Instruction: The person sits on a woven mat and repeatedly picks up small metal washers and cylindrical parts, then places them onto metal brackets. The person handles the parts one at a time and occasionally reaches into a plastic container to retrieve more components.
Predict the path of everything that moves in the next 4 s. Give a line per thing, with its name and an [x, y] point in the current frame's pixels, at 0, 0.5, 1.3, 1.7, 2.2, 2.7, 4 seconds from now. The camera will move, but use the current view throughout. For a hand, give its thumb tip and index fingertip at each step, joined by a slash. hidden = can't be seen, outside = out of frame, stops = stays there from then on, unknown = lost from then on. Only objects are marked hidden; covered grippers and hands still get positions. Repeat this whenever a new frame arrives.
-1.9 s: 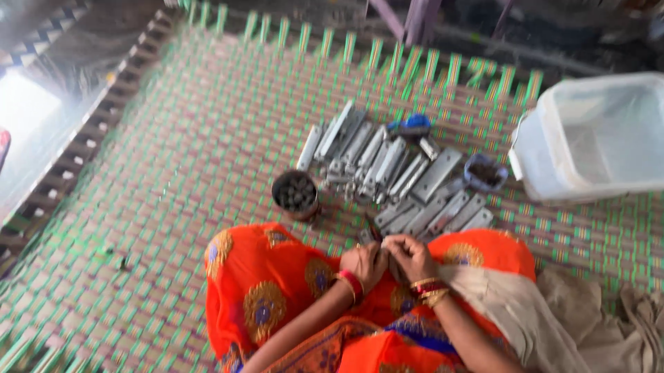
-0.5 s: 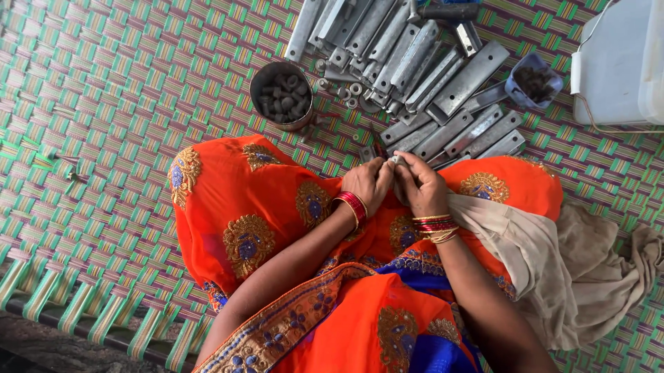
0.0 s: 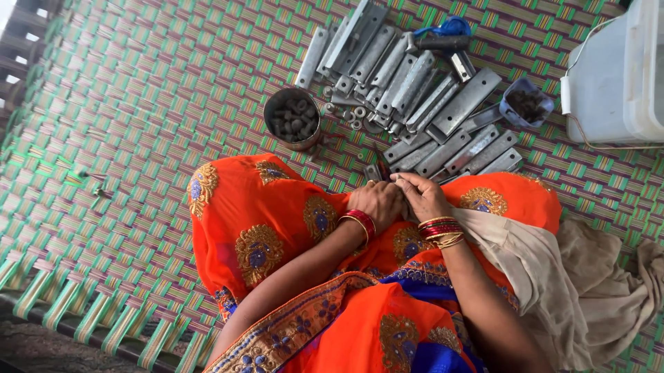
left hand: [402, 195]/[394, 191] [390, 177]/[395, 196] [401, 183]/[392, 184] [391, 169]/[393, 193] [390, 164]/[388, 188] [403, 182]/[393, 188] [401, 182]/[400, 204]
right hand: [400, 179]/[393, 175] [401, 178]/[398, 167] [404, 172]/[402, 162] [404, 174]/[402, 160] [414, 169]/[415, 165] [407, 173]/[408, 164] [410, 174]/[398, 169]

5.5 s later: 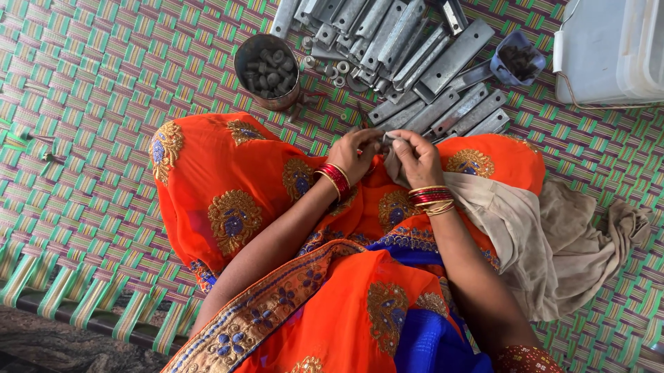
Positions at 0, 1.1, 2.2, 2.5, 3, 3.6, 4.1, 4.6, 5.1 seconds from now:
left hand: [376, 144]/[381, 131] [387, 153]/[391, 138] [380, 139]/[375, 140] [383, 145]/[385, 128] [386, 151]/[385, 130] [385, 145]/[380, 141] [380, 141]/[383, 156] [374, 141]/[383, 149] [302, 81]/[294, 82]
right hand: [394, 142]/[389, 135] [397, 142]/[394, 142] [385, 149]/[385, 142] [392, 140]/[386, 137] [394, 142]/[393, 139] [401, 134]/[392, 132] [387, 151]/[384, 147] [398, 142]/[396, 135] [423, 128]/[419, 128]

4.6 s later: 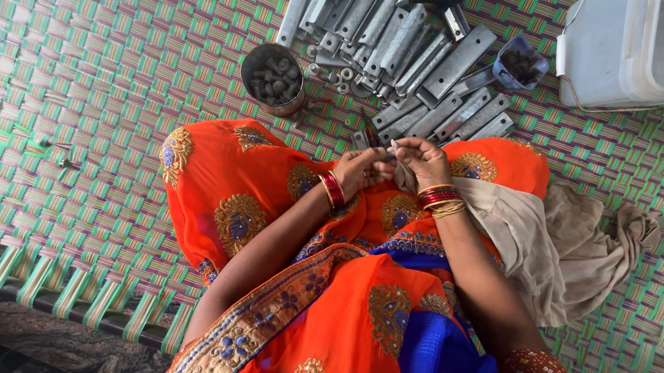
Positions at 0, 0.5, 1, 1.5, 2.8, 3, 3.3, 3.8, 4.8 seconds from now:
small metal bolt: [297, 120] hidden hidden hidden [386, 149] stops
left hand: [378, 149]/[387, 156] [306, 92]/[299, 93] [301, 120]/[301, 125] [332, 130]/[328, 131] [386, 146]/[388, 158] [382, 144]/[388, 165] [383, 144]/[391, 160] [381, 142]/[387, 164] [380, 144]/[384, 167]
right hand: [401, 149]/[399, 142] [426, 135]/[422, 136] [415, 138]/[410, 140] [407, 142]/[403, 141] [396, 151]/[392, 145] [401, 148]/[393, 147] [409, 144]/[401, 144] [396, 154]/[393, 140] [398, 154]/[390, 142]

